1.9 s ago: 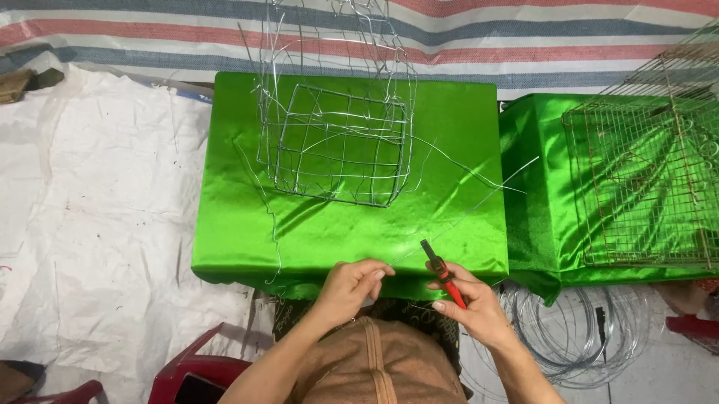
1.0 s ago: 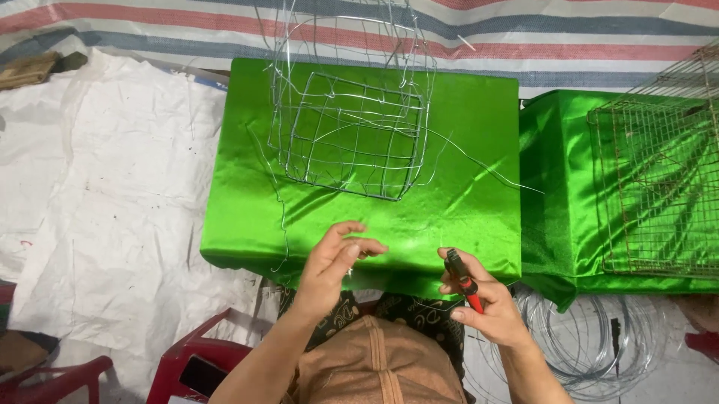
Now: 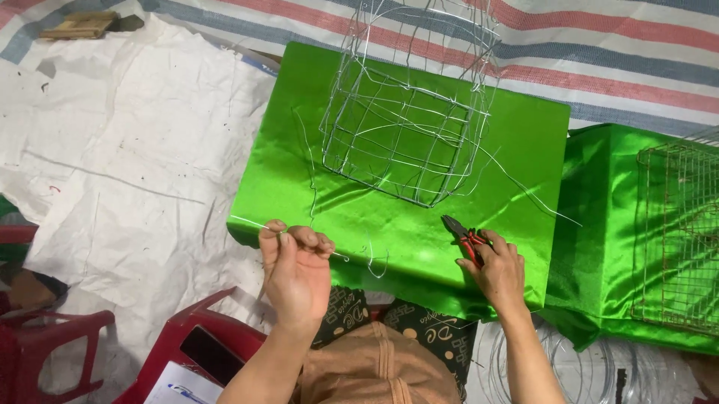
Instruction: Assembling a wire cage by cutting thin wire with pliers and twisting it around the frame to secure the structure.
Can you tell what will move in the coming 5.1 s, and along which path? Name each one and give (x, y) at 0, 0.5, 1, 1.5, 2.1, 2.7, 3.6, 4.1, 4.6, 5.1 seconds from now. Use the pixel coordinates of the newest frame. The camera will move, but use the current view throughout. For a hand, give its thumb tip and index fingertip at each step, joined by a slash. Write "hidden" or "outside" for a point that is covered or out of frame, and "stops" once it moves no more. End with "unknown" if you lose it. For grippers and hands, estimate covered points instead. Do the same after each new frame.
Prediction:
long thin silver wire with bent end: (253, 223) (292, 297) (293, 295) (299, 297) (343, 284) (373, 289) (388, 230) (405, 233) (439, 226) (469, 230)
left hand: (282, 234)/(281, 229) (342, 275)/(344, 272) (388, 267)/(395, 259) (392, 259)/(392, 254) (369, 237)/(363, 234) (378, 228)/(370, 226) (378, 224)/(378, 221) (385, 230)/(388, 228) (392, 248)/(401, 245) (376, 238)/(390, 238)
right hand: (463, 262)/(476, 251) (416, 276)/(390, 280) (398, 298)/(382, 300) (396, 292)/(402, 318) (382, 273)/(404, 258) (396, 242)/(378, 254) (393, 235)/(399, 230) (425, 223)/(415, 240) (410, 264)/(416, 248) (416, 241)/(412, 241)

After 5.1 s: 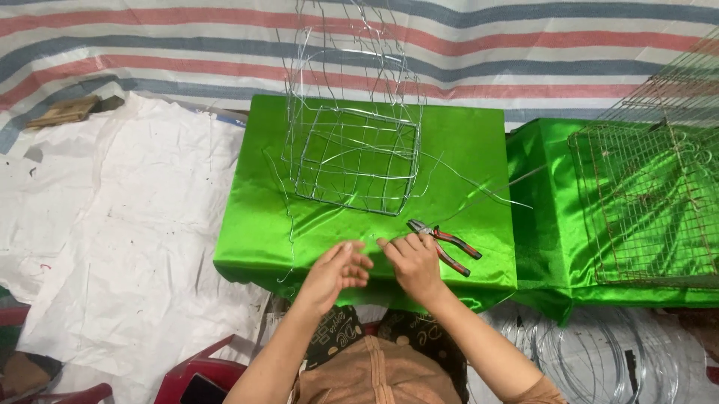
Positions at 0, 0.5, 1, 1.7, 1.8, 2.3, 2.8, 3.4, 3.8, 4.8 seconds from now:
long thin silver wire with bent end: (433, 228) (341, 246) (343, 291) (369, 264) (375, 261) (380, 270) (383, 288) (387, 334) (394, 310) (382, 282)
left hand: (349, 248)/(364, 247) (368, 261)/(329, 218) (351, 246)/(358, 242) (359, 254)/(370, 250) (366, 256)/(377, 253) (363, 269)/(372, 266) (385, 299)/(359, 307) (390, 338)/(372, 347) (398, 320)/(398, 303) (376, 280)/(384, 283)
right hand: (388, 246)/(385, 247) (395, 225)/(388, 222) (368, 232)/(365, 238) (370, 268)/(368, 281) (377, 268)/(374, 280) (393, 279)/(391, 283) (394, 292)/(391, 307) (416, 330)/(423, 348) (408, 304)/(414, 313) (389, 277)/(395, 272)

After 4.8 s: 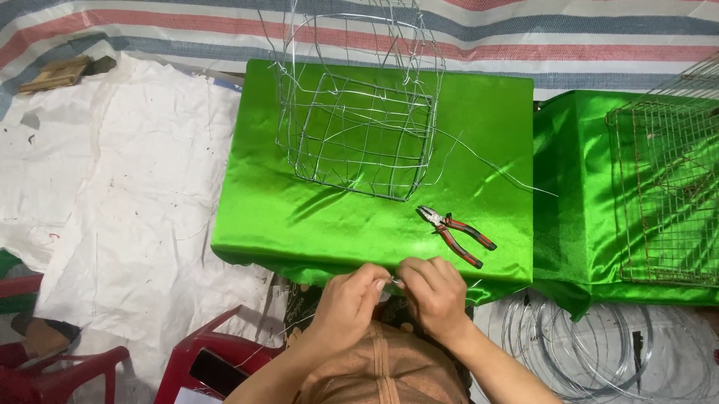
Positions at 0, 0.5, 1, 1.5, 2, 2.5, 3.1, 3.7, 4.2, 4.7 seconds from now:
red and black pliers: (452, 232) (452, 232) (452, 232) (452, 232) (452, 232) (452, 232) (452, 232) (443, 224) (451, 226) (434, 285)
long thin silver wire with bent end: (388, 282) (393, 274) (397, 273) (396, 299) (393, 326) (382, 221) (420, 270) (389, 255) (385, 243) (403, 256)
left hand: (381, 280)/(389, 283) (390, 276)/(397, 276) (386, 282)/(402, 275) (392, 315)/(420, 307) (389, 324)/(407, 331) (375, 232)/(394, 218) (414, 281)/(396, 299) (381, 264)/(397, 260) (376, 255)/(394, 247) (395, 264)/(405, 260)
right hand: (395, 278)/(401, 271) (400, 283)/(392, 304) (405, 276)/(401, 294) (404, 309)/(406, 331) (398, 336)/(403, 362) (397, 271)/(390, 239) (483, 270)/(457, 296) (440, 235)/(447, 224) (455, 240)/(465, 239) (431, 316)/(422, 301)

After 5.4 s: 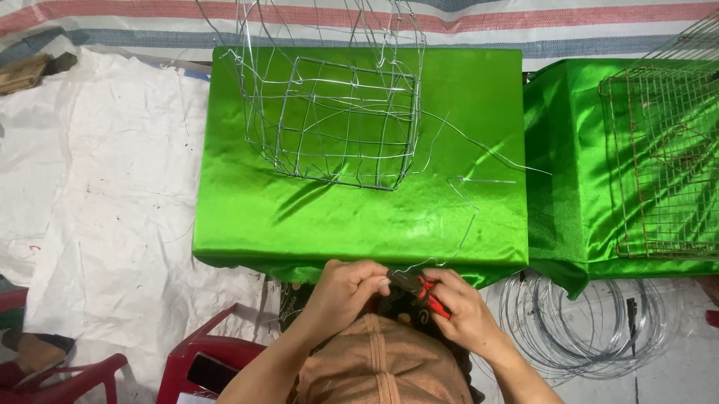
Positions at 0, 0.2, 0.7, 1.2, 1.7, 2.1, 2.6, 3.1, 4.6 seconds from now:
red and black pliers: (420, 290) (420, 291) (426, 278) (418, 271) (421, 270) (419, 258) (421, 256) (420, 245) (436, 277)
long thin silver wire with bent end: (390, 276) (391, 274) (392, 256) (384, 256) (390, 244) (388, 238) (393, 226) (392, 224) (408, 240)
left hand: (388, 279)/(391, 288) (388, 274)/(392, 285) (372, 261)/(383, 253) (370, 264)/(386, 269) (381, 252)/(390, 253) (378, 243)/(387, 240) (380, 230)/(387, 223) (383, 228)/(391, 230) (401, 248)/(409, 249)
right hand: (432, 300)/(427, 297) (427, 297)/(423, 289) (422, 295)/(417, 273) (414, 293)/(403, 270) (419, 295)/(414, 293) (431, 267)/(421, 263) (423, 283)/(413, 283) (430, 261)/(420, 258) (432, 324)/(422, 311)

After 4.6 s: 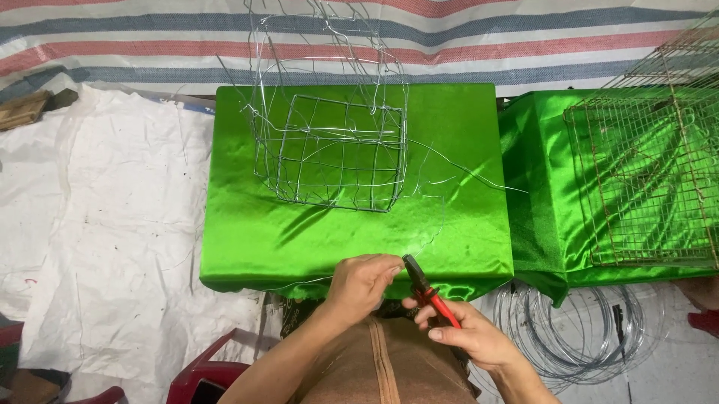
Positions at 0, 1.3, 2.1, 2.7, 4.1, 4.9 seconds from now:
red and black pliers: (429, 292) (426, 285) (431, 292) (433, 294) (431, 283) (442, 284)
long thin silver wire with bent end: (402, 259) (400, 259) (405, 270) (406, 275) (405, 265) (404, 263)
left hand: (396, 267)/(403, 267) (391, 265)/(406, 264) (398, 275)/(411, 276) (399, 281)/(409, 288) (399, 272)/(406, 261) (388, 265)/(402, 273)
right hand: (428, 336)/(418, 324) (417, 313)/(408, 294) (423, 315)/(422, 305) (426, 313)/(424, 302) (440, 292)/(434, 286) (430, 306)/(425, 290)

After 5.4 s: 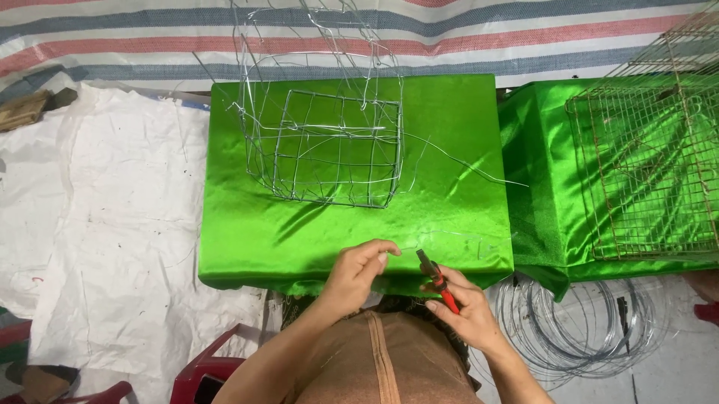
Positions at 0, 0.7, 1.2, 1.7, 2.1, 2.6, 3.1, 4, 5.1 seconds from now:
red and black pliers: (438, 281) (433, 285) (433, 294) (432, 282) (421, 285) (423, 288) (429, 277) (435, 305) (435, 314)
long thin silver wire with bent end: (400, 251) (405, 262) (405, 277) (405, 263) (399, 260) (400, 261) (403, 259) (395, 264) (401, 290)
left hand: (384, 257)/(399, 255) (403, 273)/(411, 271) (401, 283)/(403, 294) (401, 266)/(406, 276) (390, 260)/(403, 266) (393, 267)/(404, 271) (396, 265)/(406, 262) (390, 267)/(396, 265) (395, 295)/(399, 302)
right hand: (428, 305)/(423, 288) (425, 307)/(418, 297) (428, 312)/(424, 299) (431, 293)/(429, 284) (408, 318)/(397, 298) (415, 327)/(402, 311) (430, 289)/(422, 283) (435, 342)/(412, 326) (443, 334)/(440, 324)

